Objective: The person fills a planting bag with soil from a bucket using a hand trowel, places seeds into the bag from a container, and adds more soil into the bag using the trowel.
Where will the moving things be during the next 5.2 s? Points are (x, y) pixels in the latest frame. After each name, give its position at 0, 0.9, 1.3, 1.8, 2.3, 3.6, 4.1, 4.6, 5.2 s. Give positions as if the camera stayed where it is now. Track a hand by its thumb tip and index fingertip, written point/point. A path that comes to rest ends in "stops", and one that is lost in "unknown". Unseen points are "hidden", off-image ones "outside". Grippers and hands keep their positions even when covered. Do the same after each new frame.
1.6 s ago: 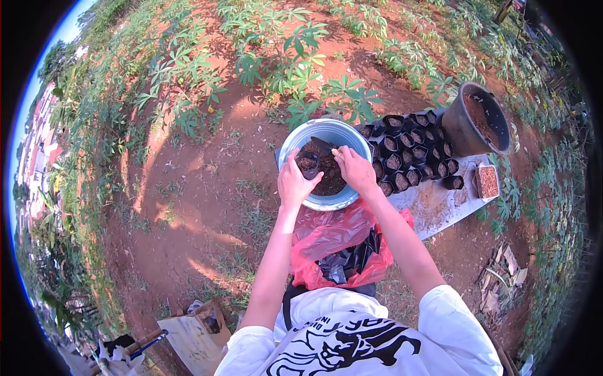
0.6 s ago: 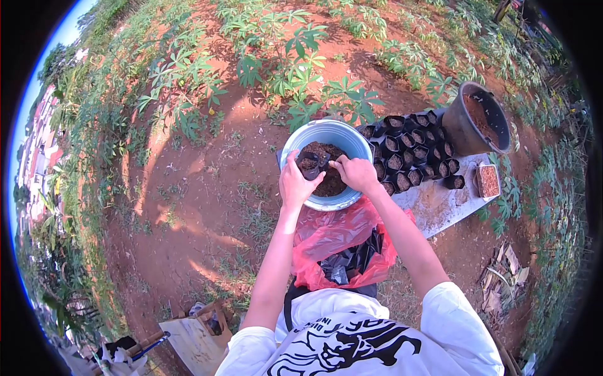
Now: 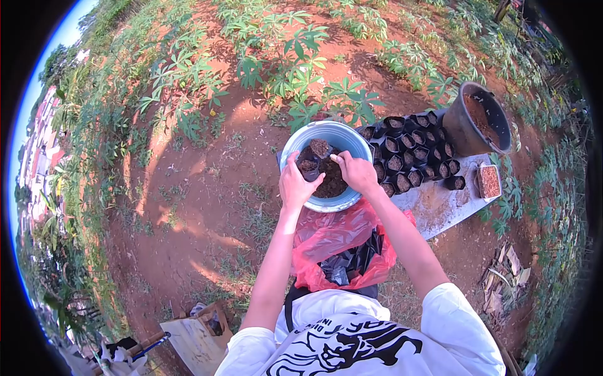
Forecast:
hand trowel with wooden handle: (328, 153) (328, 157) (330, 153) (340, 160) (342, 158) (328, 157) (329, 155) (328, 157) (333, 154)

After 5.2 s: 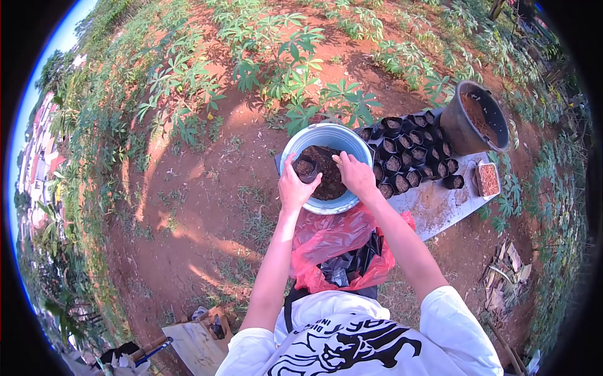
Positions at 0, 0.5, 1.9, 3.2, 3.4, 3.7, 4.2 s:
hand trowel with wooden handle: (331, 156) (332, 182) (328, 151) (329, 155) (335, 160) (334, 183) (329, 180)
right hand: (338, 164)/(344, 160) (339, 185)/(337, 182) (338, 162)/(342, 159) (339, 163)/(343, 158) (340, 168)/(343, 163) (333, 182)/(346, 183) (330, 179)/(343, 184)

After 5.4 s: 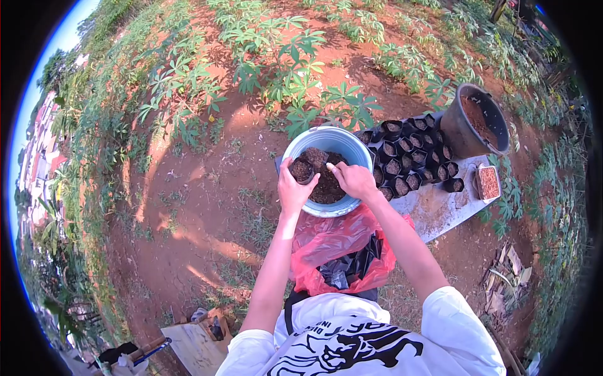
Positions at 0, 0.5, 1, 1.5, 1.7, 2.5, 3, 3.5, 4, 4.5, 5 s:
small black planting bag: hidden (305, 171) (307, 171) (306, 173) (316, 173) (314, 174) (313, 180) (310, 183) (314, 179) (307, 178) (304, 178)
hand trowel with wooden handle: (325, 164) (325, 159) (324, 163) (331, 159) (330, 162) (335, 154) (332, 184) (327, 183) (350, 193) (346, 171) (339, 174)
right hand: (332, 169)/(340, 172) (335, 166)/(339, 166) (335, 171)/(339, 164) (339, 167)/(346, 163) (337, 170)/(345, 168) (343, 162)/(348, 160) (341, 187)/(344, 185) (339, 189)/(340, 187) (360, 201)/(362, 199) (351, 176)/(356, 174) (342, 178)/(343, 175)

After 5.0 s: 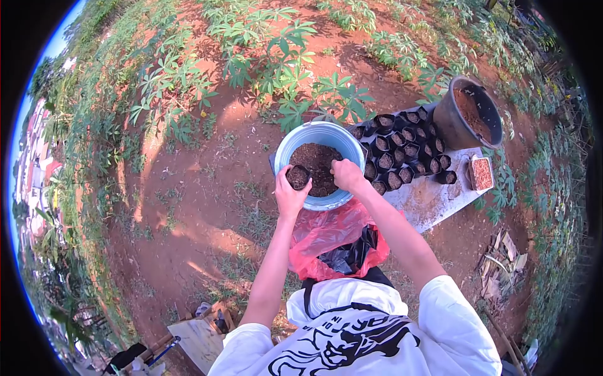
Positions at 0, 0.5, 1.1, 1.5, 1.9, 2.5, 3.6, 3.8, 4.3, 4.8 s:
small black planting bag: (298, 178) (297, 176) (300, 174) (301, 174) (298, 175) (298, 176) (298, 177) (299, 176) (294, 186) (357, 224)
hand trowel with wooden handle: (333, 170) (325, 181) (313, 171) (316, 170) (309, 164) (302, 164) (317, 160) (346, 170) (332, 177) (332, 177)
left hand: (311, 180)/(289, 166) (311, 176)/(287, 164) (313, 176)/(290, 164) (312, 177)/(290, 165) (311, 177)/(287, 167) (310, 178)/(287, 168) (311, 178)/(289, 167) (311, 180)/(289, 167) (313, 189)/(288, 175) (366, 234)/(351, 204)
right hand: (335, 174)/(337, 171) (334, 181)/(331, 177) (326, 167)/(331, 171) (327, 170)/(332, 169) (322, 165)/(326, 161) (313, 163)/(318, 161) (328, 159)/(331, 159) (360, 177)/(359, 174) (357, 194)/(362, 178) (388, 249)/(391, 233)

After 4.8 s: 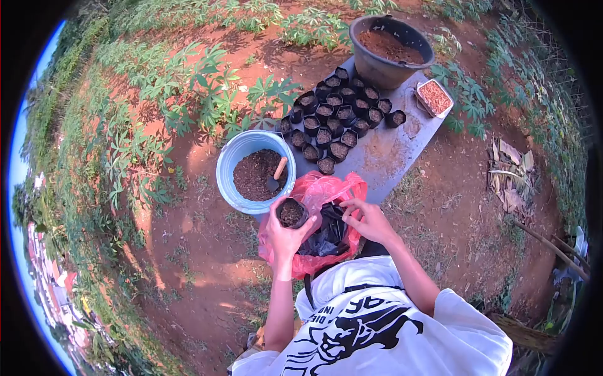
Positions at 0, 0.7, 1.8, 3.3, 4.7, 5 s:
small black planting bag: (291, 213) (438, 170) (385, 135) (399, 123) stops
left hand: (313, 217)/(284, 197) (446, 188)/(426, 159) (387, 146)/(376, 130) (435, 98)/(431, 93) stops
right hand: (346, 220)/(343, 203) (445, 185)/(440, 158) (397, 142)/(389, 127) (440, 91)/(438, 89) (443, 86)/(440, 85) (443, 85)/(440, 85)

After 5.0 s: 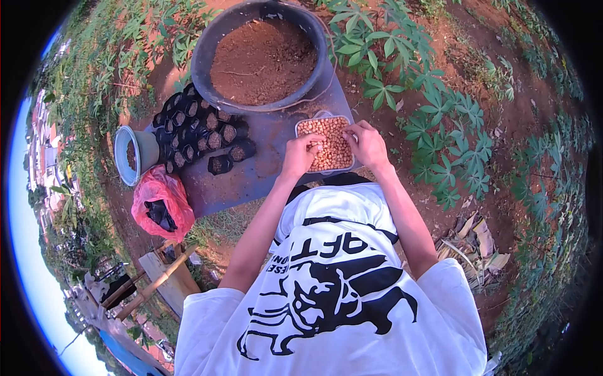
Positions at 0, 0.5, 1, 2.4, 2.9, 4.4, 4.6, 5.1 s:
right hand: (347, 135)/(347, 131) (344, 138)/(342, 129) (345, 139)/(343, 133) (334, 157)/(332, 144) (335, 156)/(332, 146) (343, 144)/(341, 133) (344, 148)/(340, 138) (339, 141)/(341, 134)

